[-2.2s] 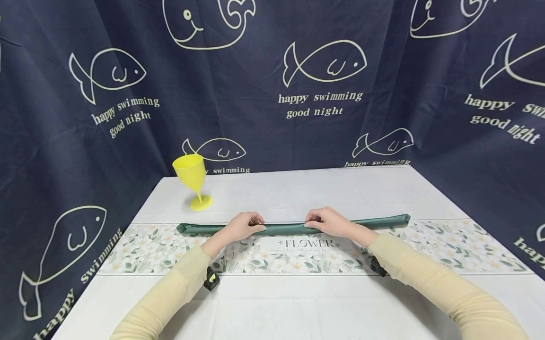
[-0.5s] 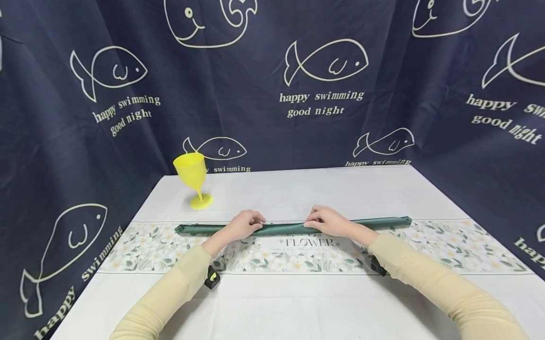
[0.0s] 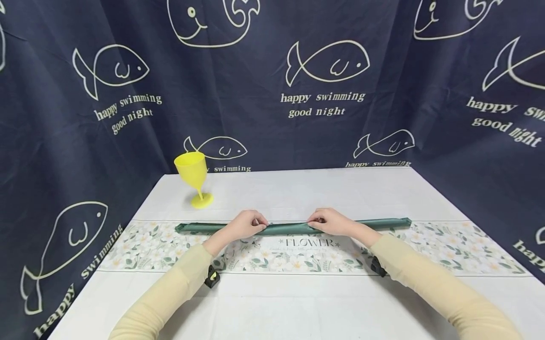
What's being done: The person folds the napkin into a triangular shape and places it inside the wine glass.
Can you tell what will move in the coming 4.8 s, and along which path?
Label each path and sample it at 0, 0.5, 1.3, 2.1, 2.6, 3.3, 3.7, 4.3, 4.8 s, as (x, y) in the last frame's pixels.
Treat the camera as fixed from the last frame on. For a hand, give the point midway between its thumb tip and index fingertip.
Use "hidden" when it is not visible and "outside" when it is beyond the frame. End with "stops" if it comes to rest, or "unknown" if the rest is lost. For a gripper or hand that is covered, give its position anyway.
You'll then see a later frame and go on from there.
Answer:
dark green satin napkin: (290, 229) (288, 229) (282, 229) (282, 231) (283, 231) (282, 227) (284, 220) (287, 206) (287, 194)
left hand: (272, 228) (273, 232) (273, 232) (271, 228) (270, 230) (269, 225) (271, 217) (271, 201) (269, 197)
right hand: (313, 225) (307, 223) (294, 229) (296, 233) (295, 235) (297, 232) (299, 228) (303, 210) (302, 195)

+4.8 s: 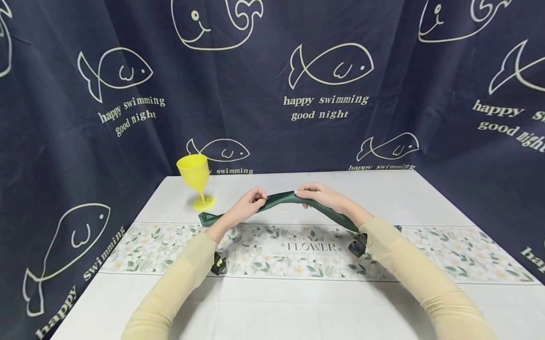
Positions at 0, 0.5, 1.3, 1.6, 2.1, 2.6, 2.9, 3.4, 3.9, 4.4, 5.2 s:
dark green satin napkin: (289, 197) (292, 182) (293, 166) (297, 163) (304, 172) (306, 181) (306, 188) (303, 191) (305, 187) (306, 184) (301, 180)
left hand: (271, 200) (275, 192) (280, 187) (279, 181) (279, 176) (292, 187) (296, 188) (297, 193) (302, 188) (297, 181) (297, 171)
right hand: (304, 198) (302, 183) (302, 167) (304, 161) (304, 154) (306, 151) (305, 148) (303, 144) (305, 132) (312, 127) (309, 129)

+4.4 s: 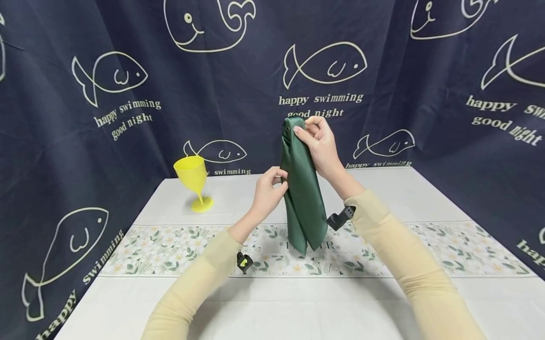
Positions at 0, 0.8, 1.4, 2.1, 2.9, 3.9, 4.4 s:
left hand: (293, 180) (293, 170) (298, 169) stops

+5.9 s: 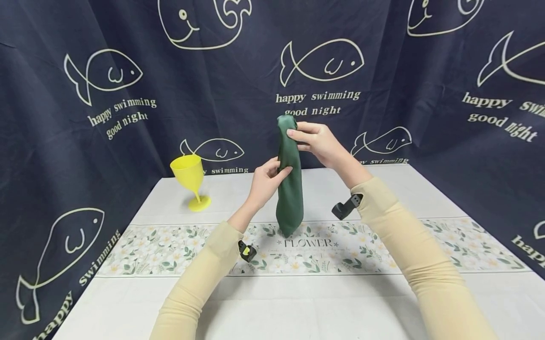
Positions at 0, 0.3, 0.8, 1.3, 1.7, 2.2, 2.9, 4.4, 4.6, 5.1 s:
left hand: (296, 166) (298, 165) (289, 160) (296, 159) (300, 162) (299, 164) (297, 162) (299, 168) (288, 158) (294, 166)
right hand: (290, 130) (291, 128) (295, 121) stops

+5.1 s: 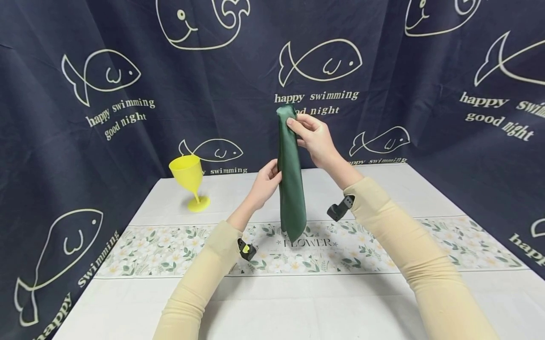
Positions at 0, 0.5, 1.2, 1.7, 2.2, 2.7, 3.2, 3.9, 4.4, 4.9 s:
right hand: (292, 120) (292, 120) (295, 120) (298, 118) (300, 119) (301, 117) (299, 124) (294, 157) stops

